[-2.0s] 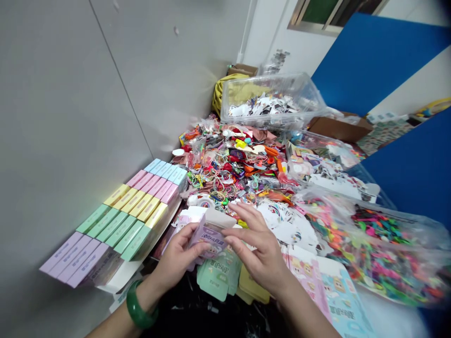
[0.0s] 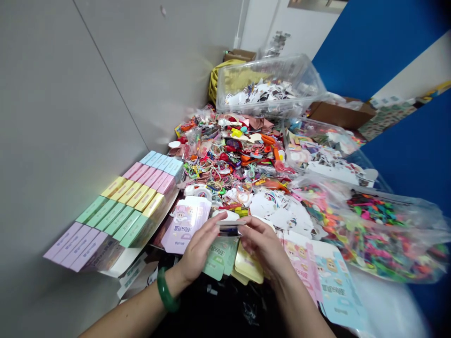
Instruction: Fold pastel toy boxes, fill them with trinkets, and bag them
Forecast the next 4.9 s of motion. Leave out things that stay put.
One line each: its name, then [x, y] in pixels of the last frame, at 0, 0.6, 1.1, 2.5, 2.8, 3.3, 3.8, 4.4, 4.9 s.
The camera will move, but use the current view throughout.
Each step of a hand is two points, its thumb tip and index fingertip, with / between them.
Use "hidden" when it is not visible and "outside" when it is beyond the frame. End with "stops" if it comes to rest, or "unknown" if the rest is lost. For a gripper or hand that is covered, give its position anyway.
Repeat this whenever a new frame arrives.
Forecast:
purple toy box: [229, 226] [228, 232] [226, 230] [87, 260] [93, 259] stops
purple toy box: [183, 225] [183, 225] [183, 225] [183, 225] [183, 225] [176, 233] [187, 239] [186, 240] [194, 263]
left hand: [216, 227]/[225, 215] [224, 236]/[228, 227] [218, 241]/[227, 235] [88, 281]/[93, 262] [145, 268]/[144, 247] [179, 232]/[176, 211] [186, 227]/[182, 209] [185, 220]/[182, 210] [199, 249]/[217, 233]
right hand: [238, 225]/[237, 225] [238, 238]/[234, 231] [240, 242]/[233, 235] [114, 257]/[101, 250] [190, 217]/[190, 210] [200, 218]/[199, 221] [207, 216]/[210, 219] [209, 212]/[212, 220] [223, 225]/[224, 218]

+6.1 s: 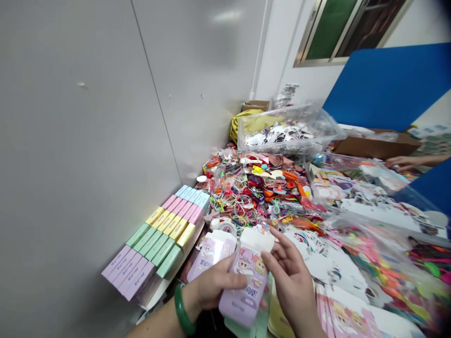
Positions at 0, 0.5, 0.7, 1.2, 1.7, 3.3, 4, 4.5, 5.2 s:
purple toy box: [246, 280] [238, 286] [240, 283] [245, 275] [244, 277] hidden [268, 271] [260, 265] [274, 273]
pink patterned card: hidden hidden hidden hidden hidden [338, 191] [285, 247] hidden hidden
white die-cut sticker: hidden hidden hidden hidden hidden hidden hidden [320, 260] [309, 252]
left hand: [248, 277]/[258, 259] [251, 288]/[258, 278] [252, 290]/[260, 277] [259, 288]/[263, 269] [253, 276]/[257, 268] unknown
right hand: [264, 253]/[264, 238] [257, 262]/[250, 251] [262, 262]/[251, 253] [265, 262]/[255, 257] [262, 265]/[256, 250] [352, 182]/[357, 184] [296, 234]/[294, 236] [332, 255]/[331, 252] [321, 254]/[325, 261]

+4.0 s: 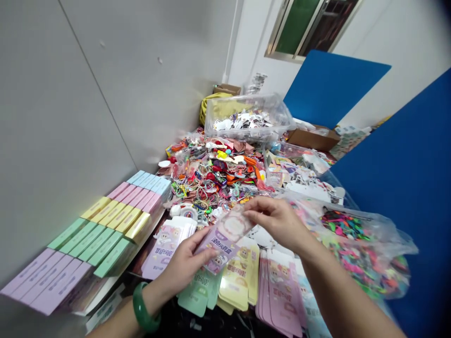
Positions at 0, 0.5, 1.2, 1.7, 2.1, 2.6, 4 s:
purple toy box: [217, 250] [209, 246] [222, 250] [224, 255] [220, 251] [225, 261] [218, 278]
white die-cut sticker: hidden [265, 231] [255, 227] [237, 229] hidden hidden hidden
left hand: [217, 248]/[217, 225] [208, 244]/[206, 228] [219, 252]/[218, 235] [225, 253]/[224, 235] [218, 250]/[213, 234] [214, 264]/[218, 250] [225, 258]/[227, 240]
right hand: [245, 212]/[243, 215] [274, 226]/[273, 223] [264, 227]/[266, 232] [239, 239]/[241, 242] [271, 218]/[264, 212] [337, 237]/[332, 234] [230, 271]/[221, 260]

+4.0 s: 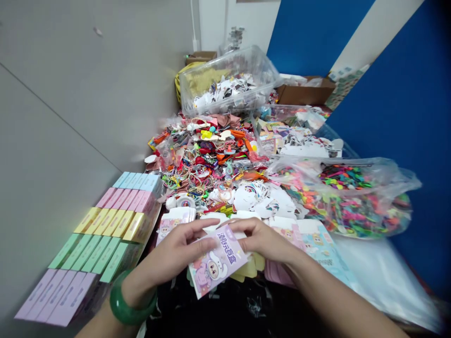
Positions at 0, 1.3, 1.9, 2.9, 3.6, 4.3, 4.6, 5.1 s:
purple toy box: [217, 260] [214, 229] [223, 216] [212, 226] [212, 229] [210, 237] [206, 237] [194, 230]
left hand: [220, 241]/[223, 221] [213, 216]/[213, 205] [215, 226]/[214, 214] [212, 226]/[207, 211] [215, 236]/[212, 215] [207, 249]/[208, 231] [204, 247]/[205, 230] [193, 234]/[195, 222]
right hand: [229, 251]/[219, 242] [231, 225]/[237, 218] [249, 210]/[250, 215] [339, 165]/[346, 169] [225, 213]/[218, 218] [206, 180]/[206, 178] [205, 187]/[204, 180] [205, 172]/[209, 174]

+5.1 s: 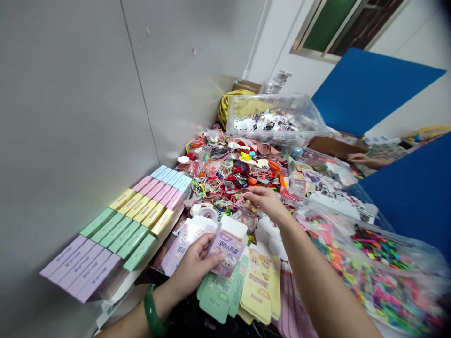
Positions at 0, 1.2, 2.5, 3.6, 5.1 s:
purple toy box: [226, 251] [238, 252] [238, 270] [240, 274] [99, 293]
pale cord loop trinket: [240, 198] [243, 224] hidden hidden hidden
left hand: [227, 255]/[225, 241] [240, 257]/[236, 241] [235, 272]/[240, 265] [227, 288]/[235, 268] [95, 319]/[99, 302]
right hand: [244, 194]/[243, 196] [249, 226]/[242, 224] unknown

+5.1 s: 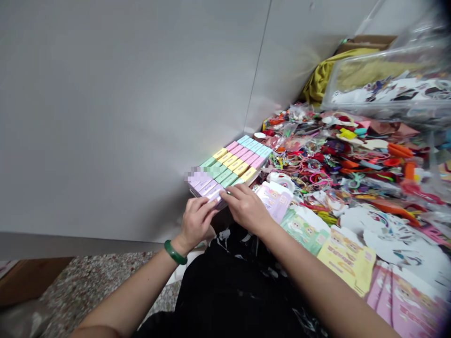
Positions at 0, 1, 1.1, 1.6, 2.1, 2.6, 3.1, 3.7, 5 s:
purple toy box: [210, 192] [210, 192] [210, 192] [210, 192] [210, 192] [210, 192] [208, 193] [210, 232] hidden
purple toy box: [216, 198] [217, 199] [217, 199] [217, 199] [217, 199] [217, 199] [215, 198] [219, 239] hidden
display carton of pastel boxes: [230, 169] [230, 169] [230, 169] [230, 169] [230, 169] [230, 169] [225, 172] [216, 191] hidden
left hand: [213, 211]/[216, 202] [241, 243]/[249, 231] [251, 243]/[261, 235] [271, 234]/[278, 218] [268, 226]/[276, 206] [179, 194]/[184, 193] [183, 187]/[194, 192] [187, 193]/[200, 196] unknown
right hand: [228, 201]/[219, 194] [239, 268]/[234, 261] [244, 262]/[238, 254] [281, 251]/[275, 256] [270, 250]/[269, 259] [224, 197]/[221, 197] [214, 198]/[228, 191] [220, 249]/[234, 211] unknown

